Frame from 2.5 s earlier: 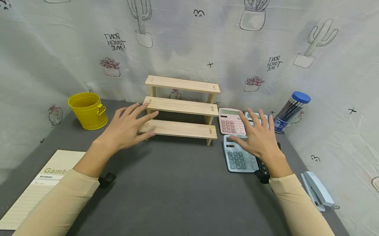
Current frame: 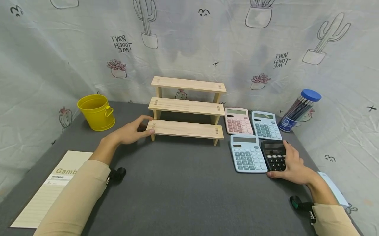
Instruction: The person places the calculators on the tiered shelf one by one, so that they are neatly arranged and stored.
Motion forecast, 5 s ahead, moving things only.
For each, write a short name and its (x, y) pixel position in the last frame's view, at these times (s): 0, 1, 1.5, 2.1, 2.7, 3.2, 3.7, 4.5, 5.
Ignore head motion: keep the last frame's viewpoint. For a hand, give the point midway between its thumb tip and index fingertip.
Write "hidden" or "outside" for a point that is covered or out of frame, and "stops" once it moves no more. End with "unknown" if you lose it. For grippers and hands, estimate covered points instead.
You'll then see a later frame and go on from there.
black calculator: (277, 157) (273, 144) (253, 138) (234, 116) (213, 99) (191, 88) (179, 84) (174, 79) (174, 78)
right hand: (276, 158) (272, 144) (252, 137) (233, 116) (212, 99) (189, 87) (175, 82) (165, 80) (166, 80)

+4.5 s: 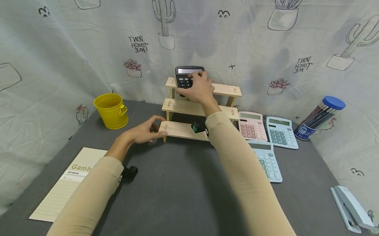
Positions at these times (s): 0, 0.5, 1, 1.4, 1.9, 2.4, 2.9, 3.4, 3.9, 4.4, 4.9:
right hand: (181, 81) (181, 82) (181, 80) (185, 82) (186, 81) (197, 91) (212, 109) (231, 117) (245, 132) (250, 145) (253, 151)

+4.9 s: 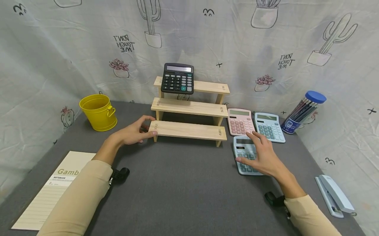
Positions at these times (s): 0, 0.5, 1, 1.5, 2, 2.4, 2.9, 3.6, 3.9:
light blue calculator: (251, 155) (251, 155) (251, 155) (251, 154) (252, 152) (253, 148) (253, 137) (247, 124) (240, 117)
right hand: (242, 146) (242, 149) (243, 150) (243, 152) (246, 148) (249, 146) (249, 136) (243, 124) (237, 116)

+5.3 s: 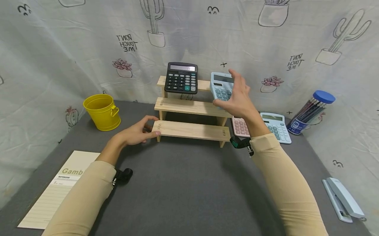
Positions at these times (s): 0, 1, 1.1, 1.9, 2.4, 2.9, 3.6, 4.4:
light blue calculator: (226, 88) (216, 82) (216, 82) (212, 80) stops
right hand: (220, 85) (208, 75) (208, 75) (206, 80) (207, 77) (214, 82) (231, 93) (250, 110)

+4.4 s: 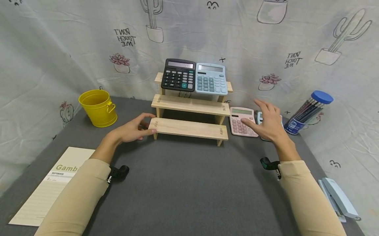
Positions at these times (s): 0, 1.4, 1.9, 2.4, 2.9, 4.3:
right hand: (248, 109) (267, 124) (267, 127) (267, 128) (268, 128) (266, 125)

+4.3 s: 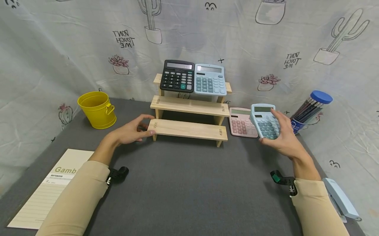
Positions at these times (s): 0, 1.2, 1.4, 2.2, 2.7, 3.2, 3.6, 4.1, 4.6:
light blue calculator: (267, 122) (232, 118) (228, 117) (201, 116) (192, 115) (185, 112) (177, 110) (173, 109) (177, 107)
right hand: (265, 125) (232, 121) (229, 120) (200, 119) (188, 120) (178, 115) (169, 114) (164, 112) (165, 110)

